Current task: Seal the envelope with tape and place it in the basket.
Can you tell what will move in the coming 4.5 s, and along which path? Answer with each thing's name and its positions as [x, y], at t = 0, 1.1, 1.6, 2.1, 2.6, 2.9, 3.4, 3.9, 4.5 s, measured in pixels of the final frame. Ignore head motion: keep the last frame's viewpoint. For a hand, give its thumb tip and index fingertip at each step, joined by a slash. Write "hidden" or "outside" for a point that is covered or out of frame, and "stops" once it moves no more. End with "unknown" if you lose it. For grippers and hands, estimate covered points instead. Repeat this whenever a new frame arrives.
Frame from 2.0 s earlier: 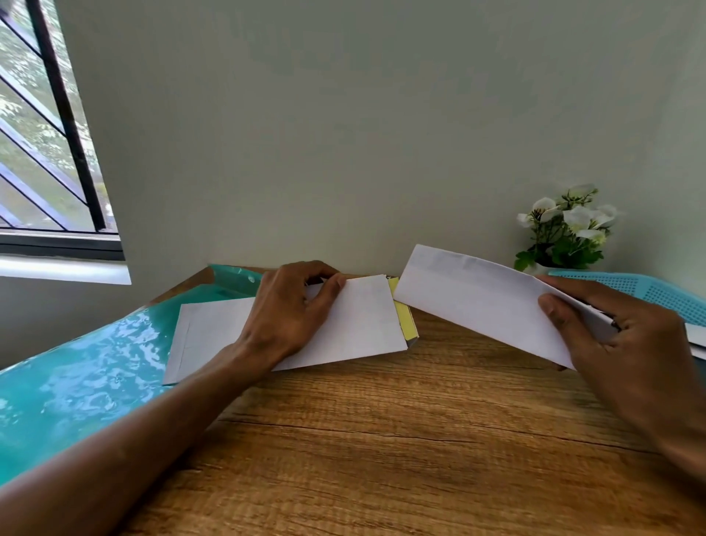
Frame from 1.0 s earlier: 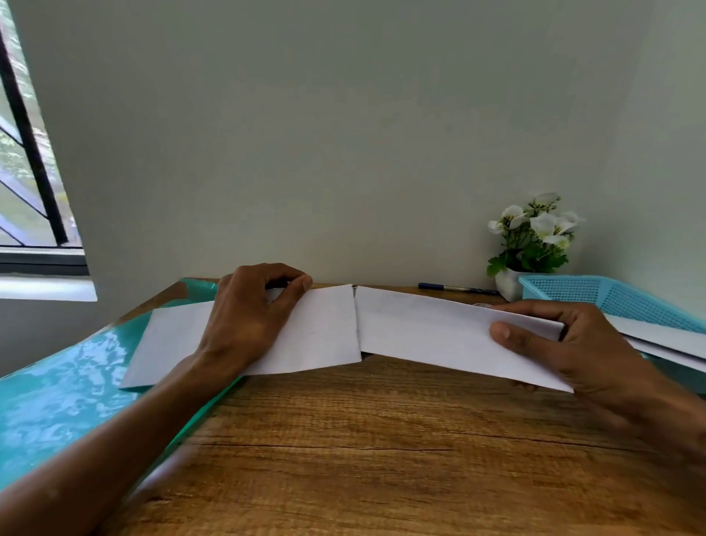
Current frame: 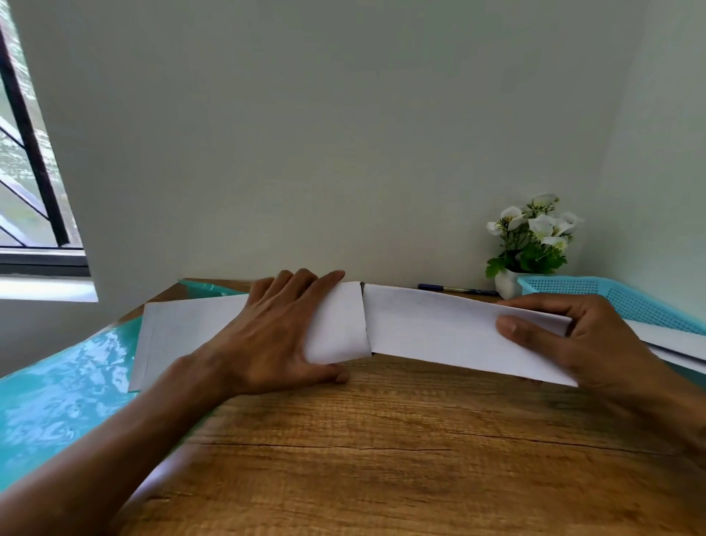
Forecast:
white envelope with yellow-lined flap: [254, 333] [264, 327] [256, 326] [257, 331] [255, 342] [283, 360] [398, 431] [387, 441] [421, 440]
folded white paper: [469, 333] [473, 348] [407, 322] [388, 330] hidden hidden hidden hidden hidden
left hand: [351, 374]/[341, 272] [357, 378]/[363, 277] [354, 365]/[350, 257] [356, 373]/[357, 263] [373, 371]/[369, 256] [380, 331]/[352, 235] [348, 330]/[349, 325] [357, 327]/[360, 327] [345, 321]/[356, 310]
right hand: [506, 322]/[501, 306] [502, 337]/[488, 317] [506, 324]/[497, 293] [433, 338]/[434, 314] [355, 353]/[348, 331] [409, 318]/[408, 289] [387, 325]/[390, 312] [377, 328]/[379, 325] [390, 328]/[398, 314]

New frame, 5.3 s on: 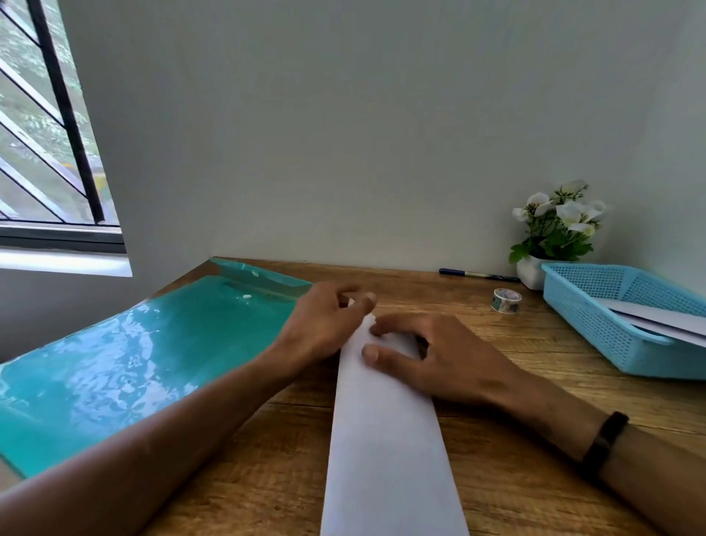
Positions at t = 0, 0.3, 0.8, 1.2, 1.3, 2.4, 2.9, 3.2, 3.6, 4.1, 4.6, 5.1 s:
white envelope with yellow-lined flap: [388, 414] [388, 379] [397, 329] [401, 326] stops
small roll of teal patterned tape: [506, 301] [506, 301] [506, 301] [506, 301] [506, 301] [430, 311] [424, 308] [422, 314] [423, 307] [424, 305] [430, 310] [434, 312]
left hand: [374, 291]/[372, 289] [393, 304]/[395, 309] [407, 349]/[399, 312] [408, 349]/[395, 310] [412, 345]/[396, 308] [447, 330]/[437, 303] [436, 325]/[430, 290] [426, 329]/[431, 295] [425, 318]/[423, 277] [427, 317]/[425, 274] [423, 320]/[421, 282] [432, 317]/[434, 285]
right hand: [368, 349]/[366, 326] [374, 334]/[372, 313] [392, 304]/[384, 288] [421, 362]/[404, 321] [441, 352]/[430, 298] [440, 337]/[435, 306] [443, 330]/[456, 290] [442, 329]/[437, 285] [445, 328]/[436, 289] [443, 331]/[436, 294] [442, 336]/[436, 308] [446, 337]/[437, 320]

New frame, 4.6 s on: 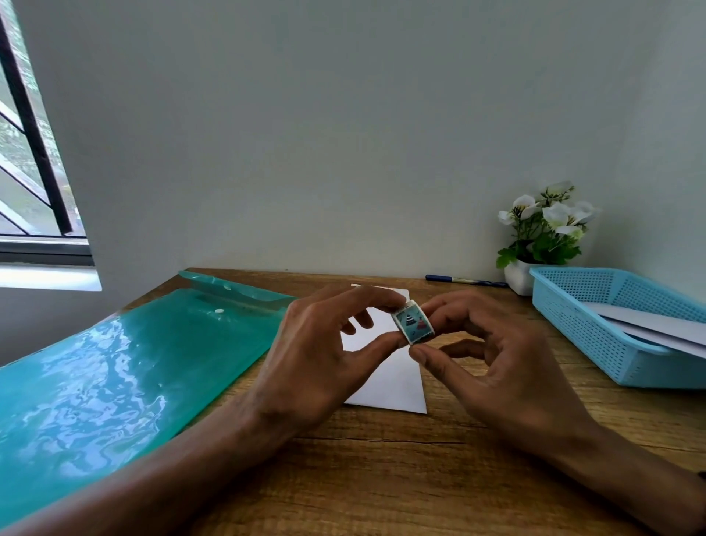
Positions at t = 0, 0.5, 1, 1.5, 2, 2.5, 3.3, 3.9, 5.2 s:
small roll of teal patterned tape: [413, 323] [416, 324] [419, 325] [416, 314] [426, 320] [432, 334] [423, 339] [428, 335] [421, 332]
left hand: [404, 335]/[401, 293] [413, 332]/[414, 296] [414, 337]/[410, 320] [405, 331]/[404, 292] [410, 333]/[411, 302] [412, 337]/[416, 324] [407, 349]/[400, 344] [414, 345]/[413, 332] [389, 319]/[384, 322]
right hand: [423, 354]/[418, 322] [428, 355]/[419, 334] [425, 357]/[421, 338] [432, 339]/[417, 311] [447, 311]/[432, 336] [445, 315]/[435, 345] [436, 324]/[430, 351] [441, 320]/[432, 346] [439, 318]/[422, 338]

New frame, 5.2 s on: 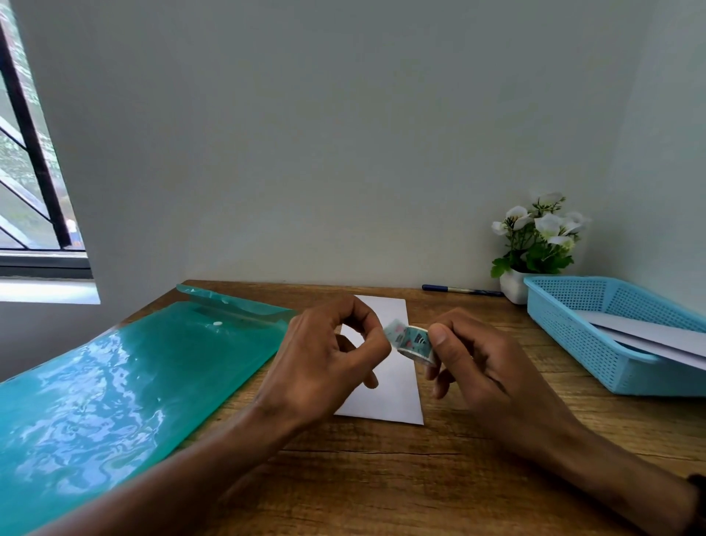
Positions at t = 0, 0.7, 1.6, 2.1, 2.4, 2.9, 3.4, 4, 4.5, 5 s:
white envelope with yellow-lined flap: [378, 353] [378, 353] [378, 353] [378, 353] [378, 353] [378, 353] [378, 353] [378, 353] [377, 349] [346, 257]
small roll of teal patterned tape: [416, 344] [424, 348] [415, 346] [484, 329] [476, 332] [459, 312] [462, 311] stops
small piece of teal patterned tape: [395, 332] [396, 335] [395, 329] [388, 317] [394, 322] [391, 327] [382, 332] [394, 344] [405, 302] [396, 314]
left hand: [385, 332]/[380, 334] [405, 334]/[401, 328] [387, 323]/[388, 324] [387, 314]/[383, 311] [395, 321]/[389, 313] [390, 326]/[385, 317] [384, 341]/[393, 317] [373, 329]/[350, 290] [388, 356]/[373, 348] [354, 334]/[350, 318]
right hand: [433, 330]/[418, 349] [415, 368]/[418, 349] [415, 367]/[409, 351] [473, 338]/[488, 293] [470, 340]/[480, 302] [454, 312]/[466, 292] [396, 329]/[406, 306] [403, 343]/[409, 317] [394, 356]/[413, 289] [404, 330]/[422, 280]

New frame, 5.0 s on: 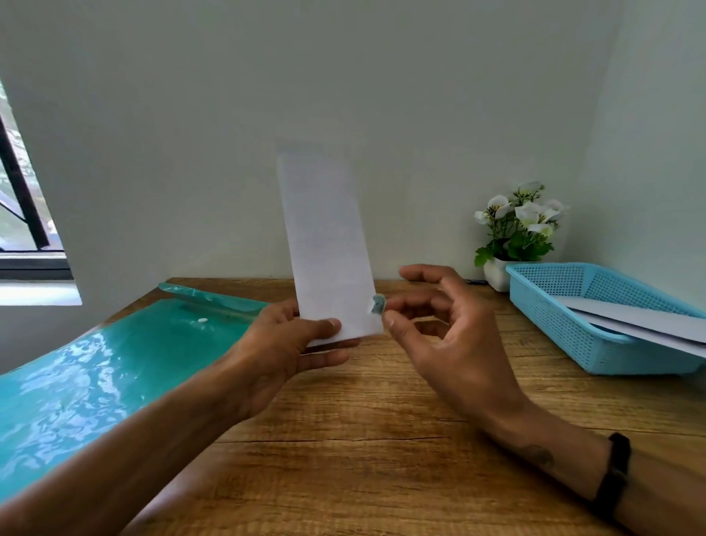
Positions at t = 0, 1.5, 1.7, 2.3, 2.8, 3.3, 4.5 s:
white envelope with yellow-lined flap: [328, 249] [341, 253] [342, 254] [342, 255] [342, 260] [347, 257] [341, 261]
small piece of teal patterned tape: [378, 304] [381, 335] [381, 337] [380, 340] [381, 341] [378, 343] [374, 343]
left hand: [338, 325]/[335, 310] [361, 338]/[354, 324] [361, 336]/[354, 322] [361, 337]/[353, 322] [363, 339]/[357, 325] [364, 341]/[360, 328] [368, 350]/[345, 319]
right hand: [386, 319]/[403, 270] [383, 334]/[397, 307] [382, 336]/[397, 309] [381, 339]/[393, 312] [379, 338]/[393, 315] [375, 340]/[394, 315] [378, 333]/[404, 314]

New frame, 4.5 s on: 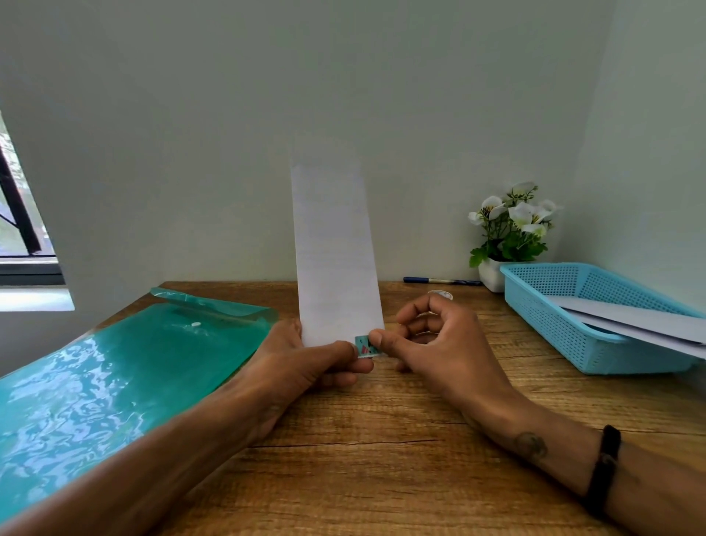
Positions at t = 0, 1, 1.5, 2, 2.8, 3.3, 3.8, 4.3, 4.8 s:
white envelope with yellow-lined flap: [334, 263] [339, 254] [398, 253] [407, 203] [683, 291] [644, 300] [619, 309] [620, 310] [645, 311]
small piece of teal patterned tape: [367, 346] [363, 336] [374, 343] [306, 271] hidden hidden hidden hidden hidden
left hand: [361, 353]/[339, 322] [364, 356]/[332, 308] [359, 351]/[353, 280] [320, 248]/[314, 220] [589, 235]/[566, 226] outside/[677, 344] outside [678, 361]/[685, 343] [449, 327]/[424, 300]
right hand: [372, 335]/[398, 316] [395, 314]/[399, 288] [470, 131]/[485, 118] [586, 131]/[567, 121] outside outside outside outside/[695, 298] [482, 351]/[484, 306]

